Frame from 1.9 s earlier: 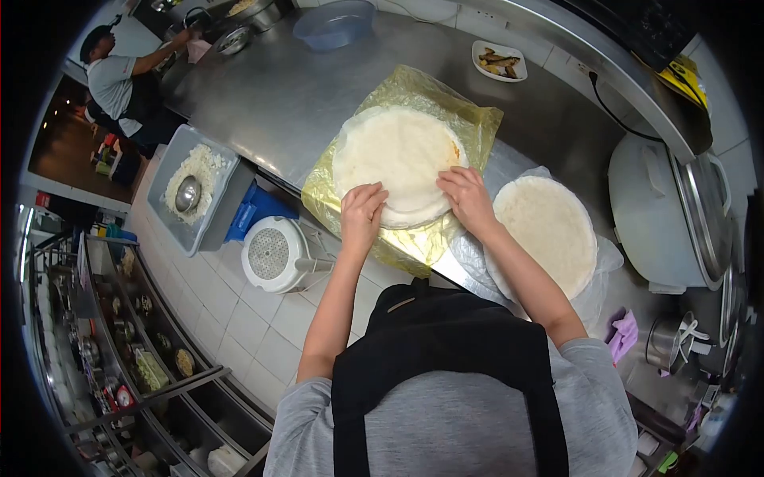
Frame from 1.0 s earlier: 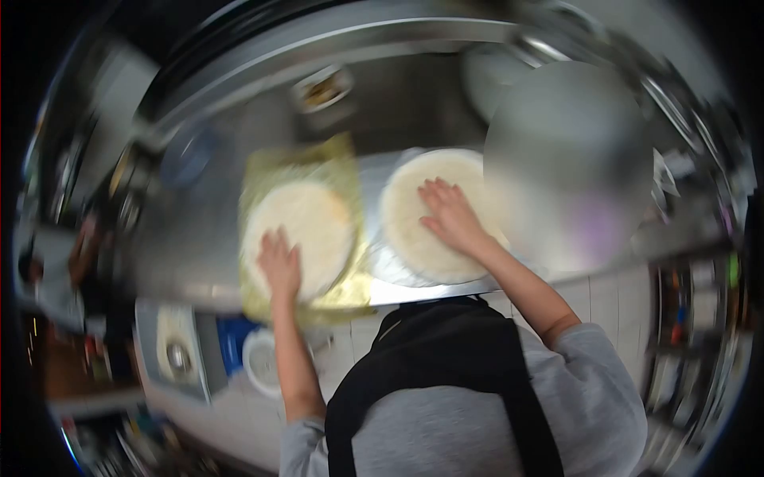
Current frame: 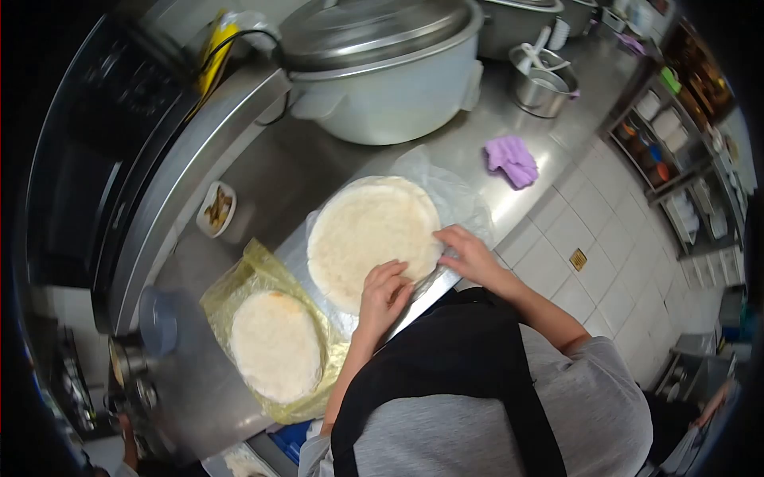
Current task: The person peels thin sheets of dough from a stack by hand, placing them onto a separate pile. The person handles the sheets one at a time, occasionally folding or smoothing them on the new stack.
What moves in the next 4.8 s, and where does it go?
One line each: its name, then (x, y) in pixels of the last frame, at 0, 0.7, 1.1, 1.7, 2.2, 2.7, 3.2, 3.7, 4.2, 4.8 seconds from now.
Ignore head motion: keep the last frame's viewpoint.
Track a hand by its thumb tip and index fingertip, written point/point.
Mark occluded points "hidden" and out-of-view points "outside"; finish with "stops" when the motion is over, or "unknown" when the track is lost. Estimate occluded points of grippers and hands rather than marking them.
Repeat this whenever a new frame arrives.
bunch of round dough sheets: (372, 243) (370, 240) (368, 242) (362, 246) (365, 219) (366, 231) stops
left hand: (410, 287)/(406, 282) (391, 282)/(396, 282) (392, 285)/(395, 287) (415, 339)/(418, 337) (330, 295)/(329, 277) (360, 293)/(345, 271) (361, 292)/(345, 269) (362, 291)/(346, 269) (375, 286)/(355, 267) (375, 289)/(358, 267)
right hand: (442, 262)/(435, 235) (420, 237)/(408, 220) (415, 253)/(418, 207) (395, 262)/(390, 237) (376, 171)/(353, 154) (370, 291)/(365, 279) (375, 290)/(371, 282) (379, 288)/(374, 282) (377, 291)/(383, 289) (383, 281)/(383, 276)

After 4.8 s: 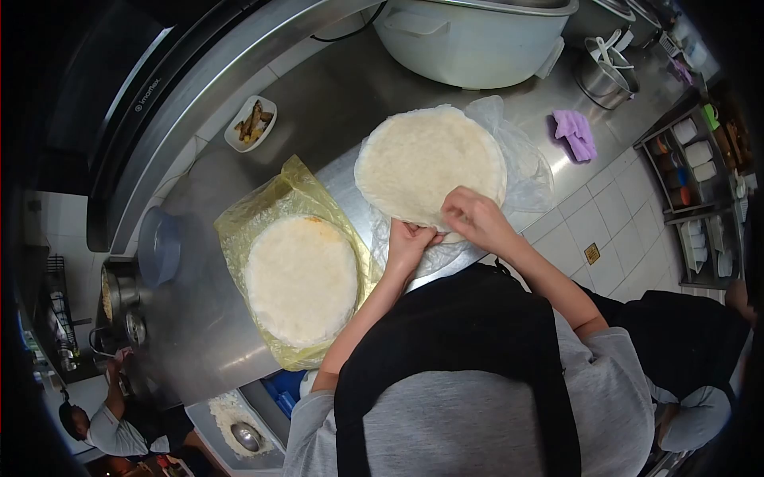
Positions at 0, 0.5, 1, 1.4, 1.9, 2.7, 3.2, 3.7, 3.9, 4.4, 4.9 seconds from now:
bunch of round dough sheets: (430, 169) (427, 172) (428, 173) (439, 177) (436, 177) (421, 182) (419, 165) (417, 173) stops
left hand: (434, 226)/(416, 200) (423, 221)/(407, 198) (409, 215)/(395, 196) (395, 206)/(380, 187) (417, 214)/(401, 188) (422, 215)/(416, 197) (344, 164)/(393, 134) (399, 229)/(395, 212) (399, 226)/(393, 210) (398, 223)/(391, 213) (402, 219)/(394, 210)
right hand: (451, 217)/(451, 211) (448, 212)/(449, 209) (444, 220)/(447, 214) (486, 217)/(483, 208) (429, 204)/(428, 201) (431, 188)/(425, 176) (463, 225)/(454, 225) (429, 223)/(426, 213) (417, 225)/(415, 213) (410, 225)/(412, 215) (416, 212)/(418, 210)

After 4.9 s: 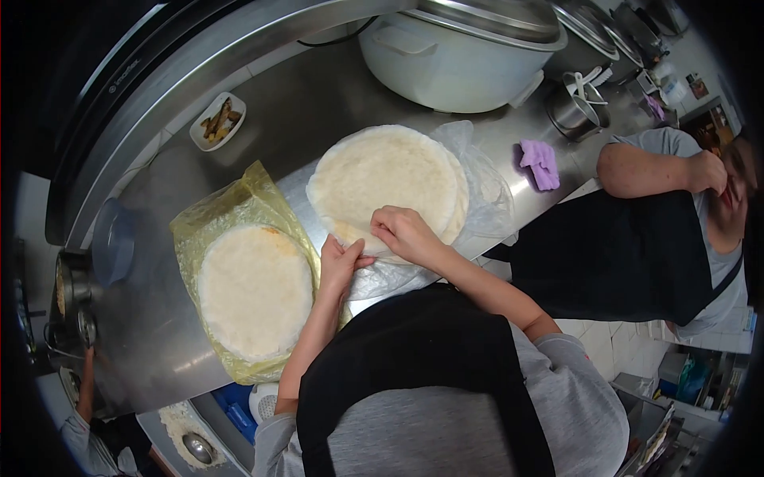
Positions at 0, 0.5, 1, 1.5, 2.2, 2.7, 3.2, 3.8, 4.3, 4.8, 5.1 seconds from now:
thin round dough sheet: (388, 191) (388, 194) (389, 198) (392, 204) (393, 203) (393, 199) (389, 200) (383, 197) (408, 161) (387, 206) (390, 203)
bunch of round dough sheets: (386, 191) (388, 194) (391, 200) (390, 204) (395, 204) (396, 201) (392, 202) (383, 200) (404, 165) (390, 207) (393, 206)
left hand: (362, 237)/(353, 227) (346, 218)/(339, 200) (354, 234)/(342, 214) (350, 227)/(338, 208) (346, 195)/(337, 182) (344, 192)/(342, 181) (350, 182)/(341, 169) (343, 177)/(344, 174) (398, 152)/(390, 123) (360, 239)/(345, 217) (361, 234)/(345, 213)
right hand: (377, 231)/(379, 230) (379, 223)/(377, 214) (365, 215)/(368, 209) (390, 185)/(392, 180) (358, 190)/(367, 190) (360, 180)/(359, 162) (357, 172)/(361, 168) (385, 156)/(390, 152) (404, 128)/(406, 108) (355, 226)/(357, 223) (361, 204)/(364, 199)

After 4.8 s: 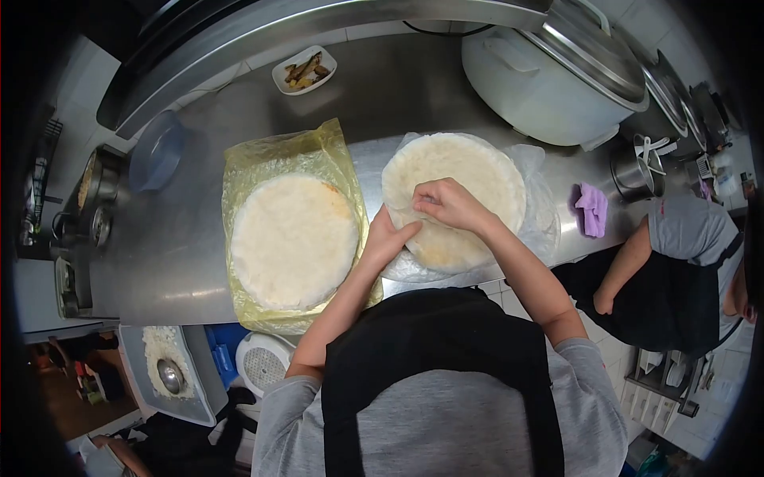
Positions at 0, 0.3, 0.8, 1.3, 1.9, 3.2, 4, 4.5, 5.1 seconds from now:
left hand: (417, 223)/(408, 198) (419, 219)/(409, 194) (406, 211)/(408, 195) (406, 202)/(409, 187) (409, 193)/(412, 182) (419, 233)/(415, 220) (422, 221)/(421, 207) (417, 215)/(415, 202) (412, 209)/(415, 205)
right hand: (418, 209)/(420, 207) (430, 190)/(433, 187) (423, 183)/(427, 180) (431, 177)/(435, 174) (423, 184)/(428, 180) (428, 229)/(428, 225) (430, 216)/(432, 209) (427, 202)/(434, 198) (447, 190)/(455, 187)

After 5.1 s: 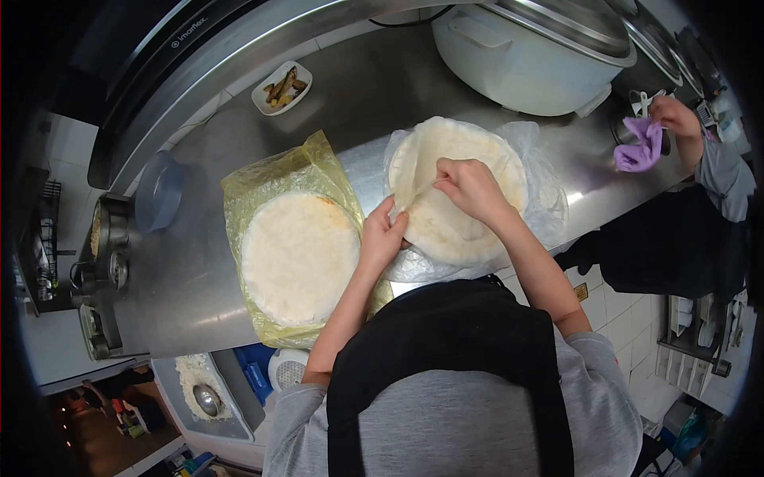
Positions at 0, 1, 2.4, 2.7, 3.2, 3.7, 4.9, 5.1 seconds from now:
thin round dough sheet: (452, 187) (453, 197) (456, 214) (453, 219) (459, 214) (454, 217) (459, 209) (463, 210)
left hand: (407, 210)/(411, 205) (404, 216)/(403, 210) (416, 185)/(417, 174) (426, 192)/(426, 180) (425, 180)/(423, 163) (418, 182)/(419, 171) (417, 185)/(417, 170) (423, 188)/(426, 171)
right hand: (438, 186)/(446, 181) (426, 190)/(422, 185) (454, 188)/(448, 174) (437, 183)/(441, 172) (448, 179)/(440, 169) (447, 175)/(452, 171) (465, 158)/(473, 160) (454, 165)/(466, 169)

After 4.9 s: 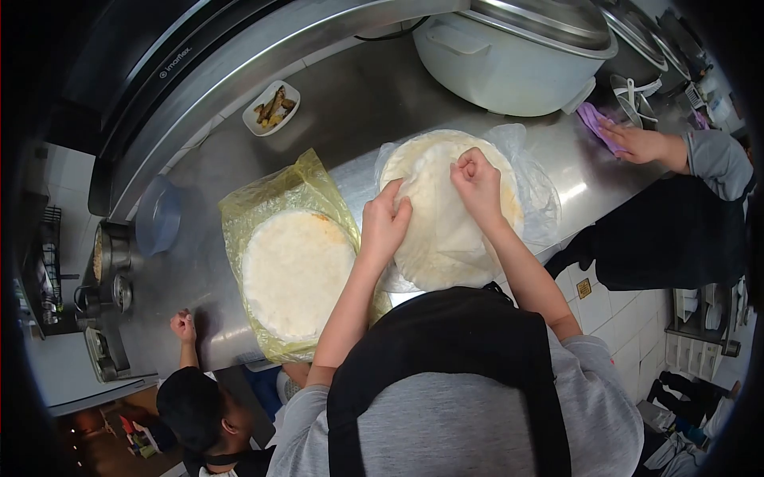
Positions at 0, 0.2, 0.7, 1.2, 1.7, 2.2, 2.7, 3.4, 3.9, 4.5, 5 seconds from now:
thin round dough sheet: (450, 217) (454, 218) (477, 202) (522, 201) (574, 202) (419, 307) (237, 258) (296, 278) stops
bunch of round dough sheets: (448, 212) (449, 213) (439, 206) (445, 205) (449, 206) (392, 275) (392, 275) (392, 275) (443, 219) (474, 202) (454, 188)
left hand: (406, 197)/(405, 182) (413, 200)/(415, 182) (387, 199)/(391, 188) (394, 204)/(394, 190) (395, 210)/(384, 190) (435, 308)/(441, 268) (188, 296)/(186, 290) (309, 335)/(305, 325) (413, 267)/(422, 266) (426, 192)/(457, 161) (387, 211)/(405, 203)
right hand: (452, 166)/(460, 167) (442, 174)/(454, 176) (498, 166)/(503, 174) (567, 173)/(568, 180) (624, 159)/(624, 162) (450, 308)/(459, 282) (252, 208)/(247, 204) (352, 267)/(337, 264) (509, 191)/(507, 174) (522, 185)/(506, 177) (499, 195)/(498, 179)

